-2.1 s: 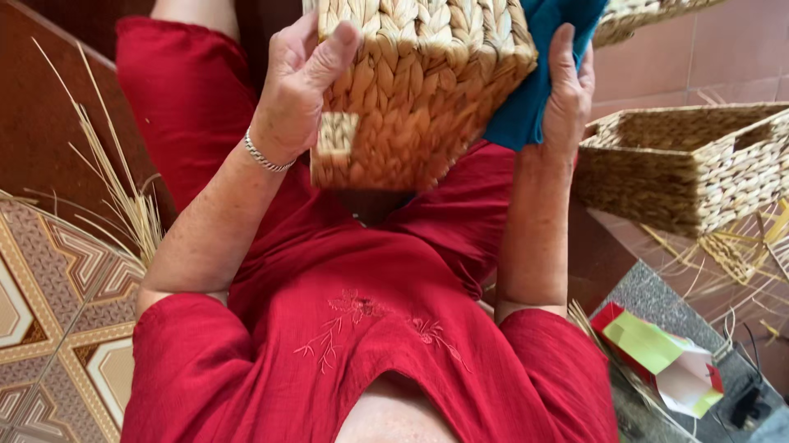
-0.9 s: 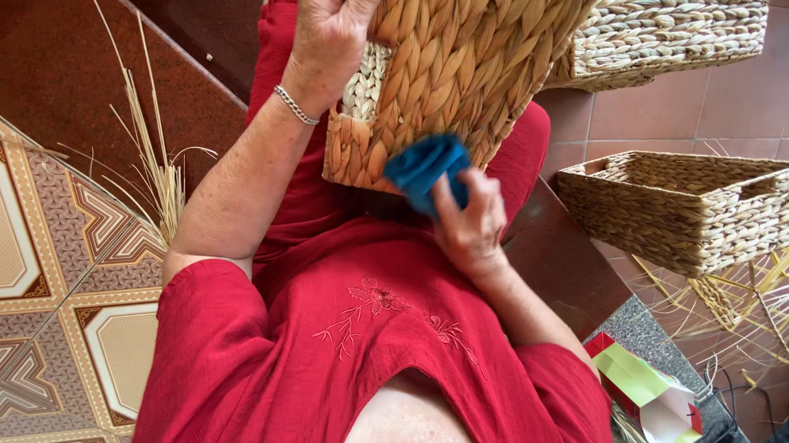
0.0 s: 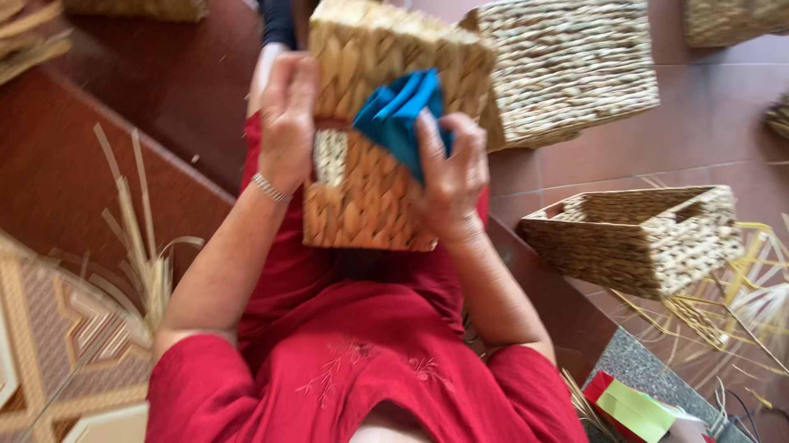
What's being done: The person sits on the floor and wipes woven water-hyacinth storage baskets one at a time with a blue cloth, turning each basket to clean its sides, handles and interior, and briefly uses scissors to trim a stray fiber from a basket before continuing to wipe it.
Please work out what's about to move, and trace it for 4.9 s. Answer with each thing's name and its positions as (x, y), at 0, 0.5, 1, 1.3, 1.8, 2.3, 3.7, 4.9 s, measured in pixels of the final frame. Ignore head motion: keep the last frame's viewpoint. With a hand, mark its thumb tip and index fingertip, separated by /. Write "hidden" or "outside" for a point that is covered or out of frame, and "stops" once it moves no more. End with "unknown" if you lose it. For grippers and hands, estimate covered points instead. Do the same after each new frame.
woven water-hyacinth basket: (385, 129) (372, 125) (370, 120) (369, 123) (387, 134) (394, 110) (411, 176) (404, 200)
blue cloth: (401, 117) (408, 143) (405, 140) (406, 141) (504, 168) (576, 102) hidden hidden
dark metal scissors: hidden hidden hidden hidden hidden (535, 279) hidden (570, 210)
left hand: (304, 70)/(318, 70) (307, 71)/(316, 65) (306, 75)/(323, 60) (311, 75)/(329, 63) (308, 71)/(335, 67) (326, 63)/(348, 69) (458, 232)/(453, 237) (448, 230)/(443, 230)
right hand: (417, 164)/(424, 113) (414, 183)/(428, 138) (416, 181)/(428, 134) (420, 182)/(428, 136) (490, 189)/(518, 166) (598, 88)/(625, 79) (513, 297)/(516, 300) (558, 253)/(575, 238)

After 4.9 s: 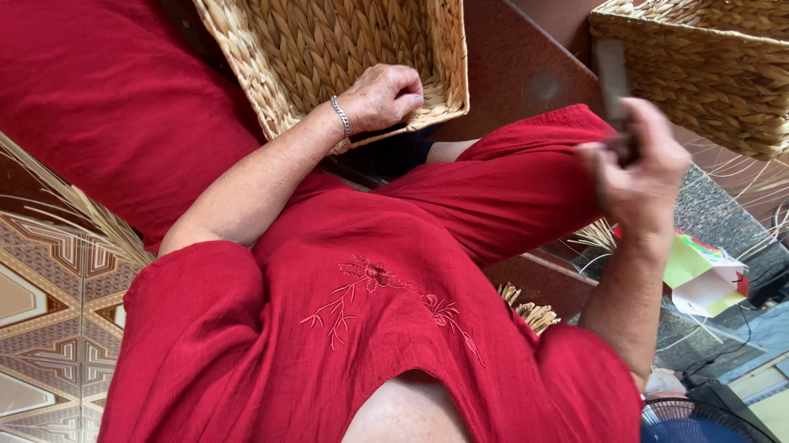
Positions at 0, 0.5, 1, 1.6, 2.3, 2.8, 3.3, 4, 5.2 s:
woven water-hyacinth basket: (345, 55) (341, 55) (343, 59) (345, 65) (345, 61) (350, 67) (354, 71) (350, 26) outside
dark metal scissors: (614, 123) (451, 136) (439, 132) (440, 131) (433, 127) (633, 70) hidden hidden hidden
right hand: (586, 144)/(623, 111) (442, 169)/(463, 118) (446, 151)/(471, 121) (432, 168)/(463, 113) (429, 156)/(473, 124) (638, 75)/(646, 70) (563, 131)/(550, 141) (550, 119)/(541, 122) outside

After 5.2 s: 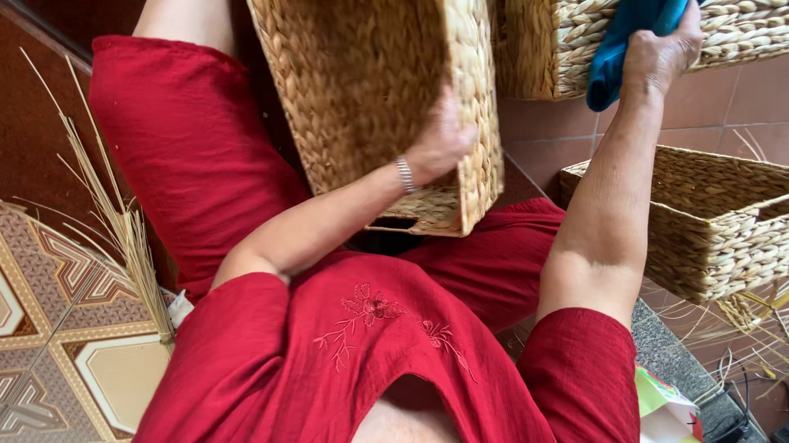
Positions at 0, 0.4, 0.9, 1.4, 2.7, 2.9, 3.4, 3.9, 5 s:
woven water-hyacinth basket: (382, 105) (394, 123) (376, 116) (376, 118) (368, 146) (380, 143) (369, 143) (378, 127) (371, 165)
blue cloth: (629, 43) (456, 125) (416, 80) (379, 40) (379, 79) (350, 218) hidden hidden hidden
left hand: (471, 123)/(450, 54) (339, 90)/(356, 62) (312, 71)/(334, 50) (310, 58)/(331, 44) (306, 66)/(337, 82) (300, 68)/(345, 63) (306, 71)/(368, 69) (299, 75)/(367, 75) (298, 84)/(340, 76)
right hand: (641, 13)/outside (467, 165)/(475, 126) unknown

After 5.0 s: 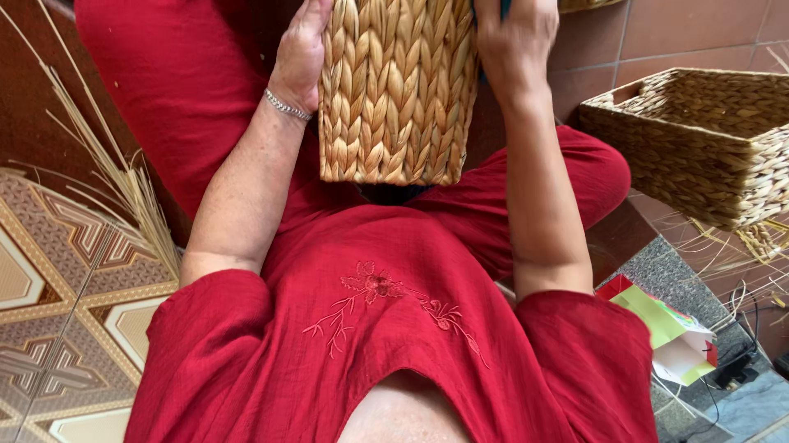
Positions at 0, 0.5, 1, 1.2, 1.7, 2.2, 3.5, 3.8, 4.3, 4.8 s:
woven water-hyacinth basket: (398, 89) (391, 95) (400, 26) (402, 18) (413, 8) outside outside outside outside (410, 1)
blue cloth: hidden (463, 112) outside outside (500, 68) (513, 79) outside (434, 109) (432, 84) (443, 84)
left hand: outside outside outside outside outside outside (310, 56)/(348, 56) (300, 20)/outside outside outside

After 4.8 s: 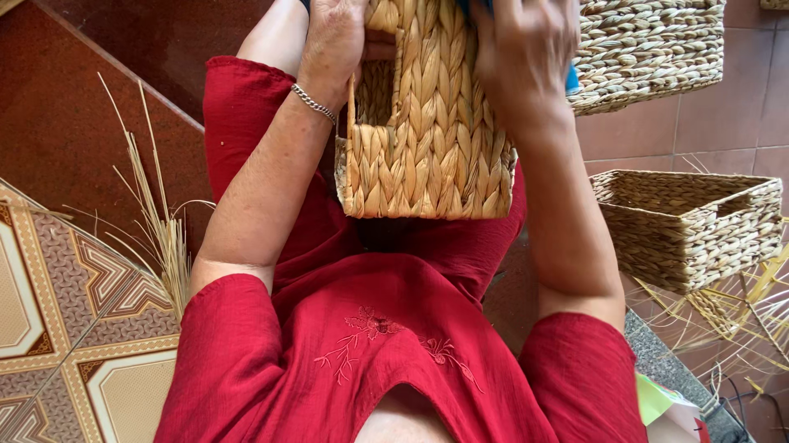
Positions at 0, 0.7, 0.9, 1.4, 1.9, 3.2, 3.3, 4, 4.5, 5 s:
woven water-hyacinth basket: (428, 111) (440, 95) (439, 99) (443, 98) (477, 103) (470, 112) (467, 110) (450, 108) (444, 106) (439, 99)
blue cloth: (460, 159) (471, 159) (471, 159) (475, 161) (531, 171) (511, 170) (506, 170) (493, 184) (485, 194) (529, 52)
left hand: outside outside outside outside outside outside outside (383, 1)/(398, 13) (377, 5)/(391, 27) (363, 12)/(393, 22)

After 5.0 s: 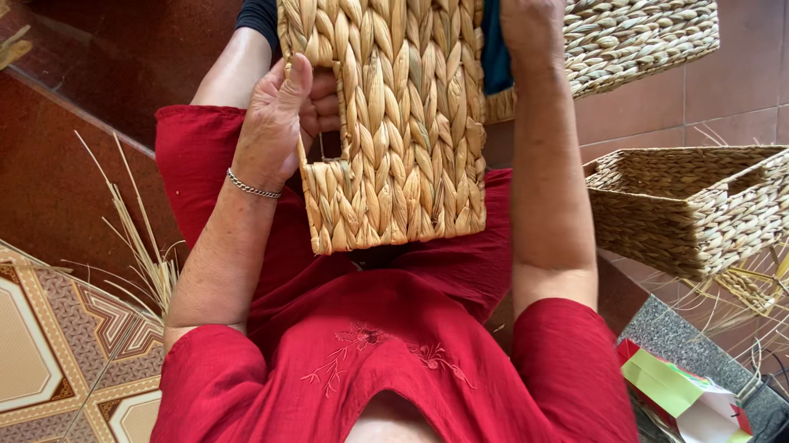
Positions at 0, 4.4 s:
woven water-hyacinth basket: (388, 123) (382, 159)
blue cloth: (496, 49) (363, 92)
left hand: (289, 52)/(330, 52) (319, 101)/(355, 93)
right hand: outside (387, 86)/(368, 58)

